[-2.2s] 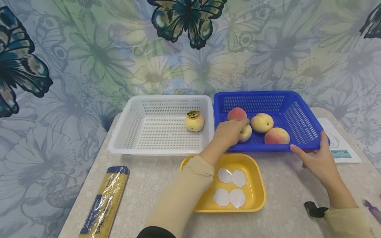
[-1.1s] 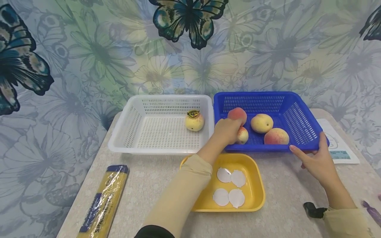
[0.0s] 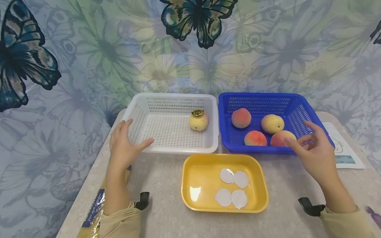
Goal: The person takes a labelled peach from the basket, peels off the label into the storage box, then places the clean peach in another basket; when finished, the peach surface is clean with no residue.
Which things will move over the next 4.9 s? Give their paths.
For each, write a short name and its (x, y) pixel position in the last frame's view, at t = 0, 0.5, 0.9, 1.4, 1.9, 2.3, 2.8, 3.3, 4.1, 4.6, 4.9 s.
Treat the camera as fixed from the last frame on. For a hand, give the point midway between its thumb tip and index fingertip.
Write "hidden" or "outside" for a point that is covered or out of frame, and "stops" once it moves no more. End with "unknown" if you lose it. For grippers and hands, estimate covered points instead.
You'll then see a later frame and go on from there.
yellow peach with pink blush: (198, 122) (198, 122) (198, 122) (196, 121) (194, 123) (190, 125) (188, 125) (185, 123) (188, 125) (196, 131) (194, 136)
round fruit label with white back: (198, 113) (198, 113) (198, 113) (197, 114) (191, 119) (185, 122) (184, 123) (181, 121) (191, 122) (199, 127) (198, 132)
left hand: (138, 128) (129, 136) stops
right hand: (290, 130) (227, 120) (196, 121) (193, 122) (193, 122) (186, 123) (186, 124) (180, 126) (186, 126) (195, 131) (196, 134)

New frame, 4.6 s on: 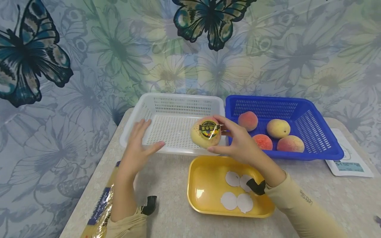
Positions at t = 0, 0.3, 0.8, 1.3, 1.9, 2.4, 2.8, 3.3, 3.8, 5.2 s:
yellow peach with pink blush: (206, 133) (204, 137) (204, 143) (204, 142) (207, 147) (207, 147) (204, 146) (197, 139) (195, 138) (200, 140)
round fruit label with white back: (208, 129) (207, 133) (204, 137) (207, 136) (219, 132) (221, 129) (220, 133) (231, 155) (223, 192) (210, 192)
left hand: (153, 131) (186, 136) (194, 140) (195, 139) (200, 144) (199, 144) (197, 143) (188, 138) (187, 137) (191, 139)
right hand: (205, 133) (205, 136) (205, 140) (207, 139) (212, 135) (219, 130) (218, 134) (226, 154) (215, 189) (208, 187)

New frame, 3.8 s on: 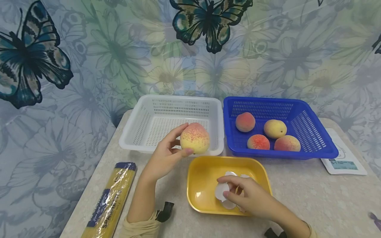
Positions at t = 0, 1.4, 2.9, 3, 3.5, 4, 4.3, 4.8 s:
yellow peach with pink blush: (195, 138) (199, 140) (247, 130) (248, 130) (249, 135) (249, 136) (250, 139) (251, 139)
round fruit label with white back: (222, 191) (209, 192) stops
left hand: (187, 137) (190, 139) (245, 127) (246, 128) (248, 133) (247, 134) (246, 136) (249, 138)
right hand: (214, 188) (207, 187) (316, 147) stops

